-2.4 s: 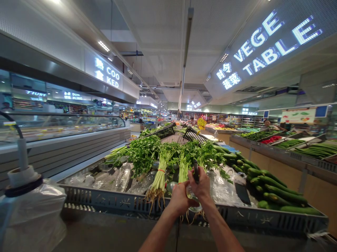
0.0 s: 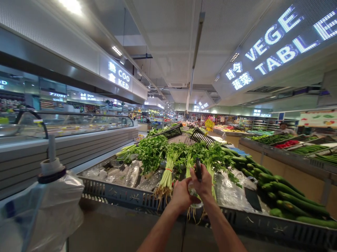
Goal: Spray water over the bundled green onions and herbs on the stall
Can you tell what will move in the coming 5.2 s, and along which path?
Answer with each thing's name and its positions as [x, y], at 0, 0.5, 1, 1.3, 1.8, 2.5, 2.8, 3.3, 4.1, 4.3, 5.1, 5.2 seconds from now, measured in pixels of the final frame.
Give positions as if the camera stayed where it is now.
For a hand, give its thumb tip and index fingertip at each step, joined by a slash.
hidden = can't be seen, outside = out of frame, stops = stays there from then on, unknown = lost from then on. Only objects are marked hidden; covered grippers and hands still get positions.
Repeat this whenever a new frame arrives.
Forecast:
clear spray bottle with black nozzle: [196, 187] [205, 188] [207, 189] [208, 189] [209, 189] [216, 191] [220, 192] [221, 192] [219, 192] [217, 190] [202, 189] [200, 187]
left hand: [201, 201]/[197, 180] [210, 204]/[207, 182] [214, 204]/[209, 184] [215, 206]/[210, 183] [214, 208]/[210, 183] [224, 209]/[218, 186] [226, 212]/[223, 188] [226, 209]/[221, 187] [226, 209]/[221, 187] [224, 207]/[219, 185] [207, 204]/[204, 185] [206, 201]/[203, 183]
right hand: [191, 168]/[194, 167] [199, 169]/[203, 168] [201, 170]/[205, 169] [202, 171]/[206, 170] [203, 171]/[206, 170] [211, 172]/[215, 171] [215, 172]/[219, 173] [215, 172]/[219, 171] [214, 171]/[218, 171] [211, 171]/[215, 170] [197, 169]/[200, 169] [195, 168]/[199, 168]

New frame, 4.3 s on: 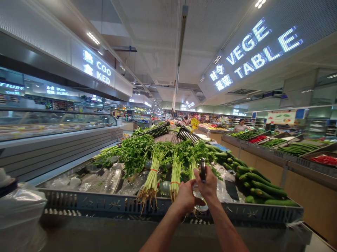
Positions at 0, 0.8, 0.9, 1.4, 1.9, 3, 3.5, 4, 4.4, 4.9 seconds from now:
clear spray bottle with black nozzle: [201, 188] [186, 188] [184, 187] [174, 183] [173, 183] [189, 181] [201, 191] [209, 201] [206, 205] [200, 216]
left hand: [207, 205]/[203, 182] [191, 203]/[188, 184] [190, 201]/[187, 182] [178, 198]/[176, 177] [178, 195]/[175, 178] [195, 195]/[187, 177] [207, 208]/[196, 184] [217, 219]/[203, 194] [215, 228]/[202, 198] [205, 239]/[196, 207]
right hand: [195, 169]/[199, 168] [181, 168]/[185, 168] [179, 168]/[183, 168] [169, 166]/[173, 164] [167, 165]/[171, 166] [187, 164]/[190, 165] [197, 171]/[199, 171] [204, 181]/[206, 179] [202, 187]/[205, 182] [196, 192]/[197, 193]

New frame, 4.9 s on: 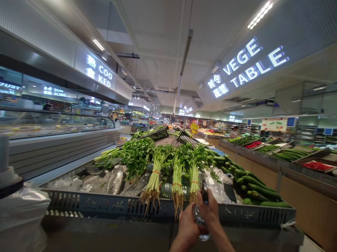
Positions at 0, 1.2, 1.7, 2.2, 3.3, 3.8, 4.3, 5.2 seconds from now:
clear spray bottle with black nozzle: [203, 213] [178, 208] [181, 203] [183, 197] [190, 187] [197, 191] [202, 192] [204, 195]
left hand: [207, 234]/[198, 206] [181, 226]/[174, 199] unknown
right hand: [198, 191]/[199, 192] [176, 187]/[177, 186] [178, 182]/[180, 181] [180, 176]/[182, 177] [187, 170]/[189, 170] [193, 171]/[195, 173] [199, 172]/[202, 173] [201, 173]/[203, 174]

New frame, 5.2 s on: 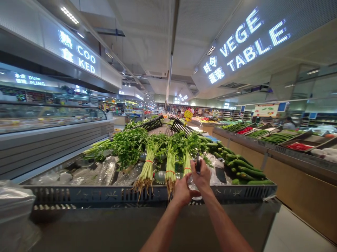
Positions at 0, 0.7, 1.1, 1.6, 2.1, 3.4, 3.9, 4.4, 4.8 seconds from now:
clear spray bottle with black nozzle: [195, 181] [195, 178] [196, 179] [198, 179] [198, 178] [188, 173] [182, 174] [175, 174] [175, 175]
left hand: [200, 194]/[192, 173] [199, 192]/[192, 172] [200, 193]/[192, 173] [202, 193]/[195, 172] [202, 191]/[195, 170] [195, 184]/[187, 168] [189, 186]/[180, 174] [180, 185]/[173, 173] [180, 187]/[172, 174]
right hand: [192, 161]/[194, 161] [192, 159]/[194, 161] [193, 160]/[196, 161] [195, 159]/[197, 163] [195, 158]/[197, 162] [184, 159]/[189, 156] [181, 161]/[182, 160] [173, 161]/[175, 159] [172, 162]/[175, 160]

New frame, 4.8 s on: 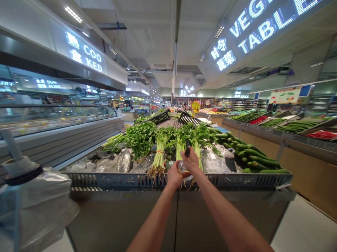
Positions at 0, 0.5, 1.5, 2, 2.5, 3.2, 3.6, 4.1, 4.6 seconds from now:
clear spray bottle with black nozzle: [185, 163] [185, 162] [169, 162] [168, 161] [168, 162] [175, 162] [184, 162] [191, 162] [193, 163]
left hand: [190, 173]/[183, 162] [190, 174]/[183, 163] [174, 172]/[165, 160] [174, 170]/[164, 159] [174, 171]/[164, 160] [181, 171]/[171, 159] [189, 172]/[179, 160] [195, 175]/[186, 161] [199, 173]/[190, 161]
right hand: [182, 151]/[185, 149] [182, 150]/[185, 149] [166, 149]/[168, 150] [165, 148]/[168, 149] [165, 148]/[167, 149] [171, 148]/[174, 149] [180, 148]/[183, 148] [187, 149]/[189, 149] [191, 148]/[193, 149]

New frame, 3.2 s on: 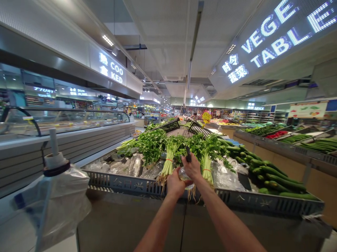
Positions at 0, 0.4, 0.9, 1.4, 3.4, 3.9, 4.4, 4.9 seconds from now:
clear spray bottle with black nozzle: [186, 171] [195, 172] [202, 172] [204, 174] [214, 178] [210, 175] [211, 174] [215, 174]
left hand: [192, 181]/[181, 168] [200, 182]/[190, 169] [207, 186]/[197, 171] [211, 185]/[201, 171] unknown
right hand: [183, 156]/[185, 157] [192, 157]/[194, 157] [199, 158]/[200, 159] [202, 158]/[204, 159] [212, 160]/[215, 161] [209, 157]/[211, 158] [209, 157]/[212, 159] [213, 159]/[215, 160]

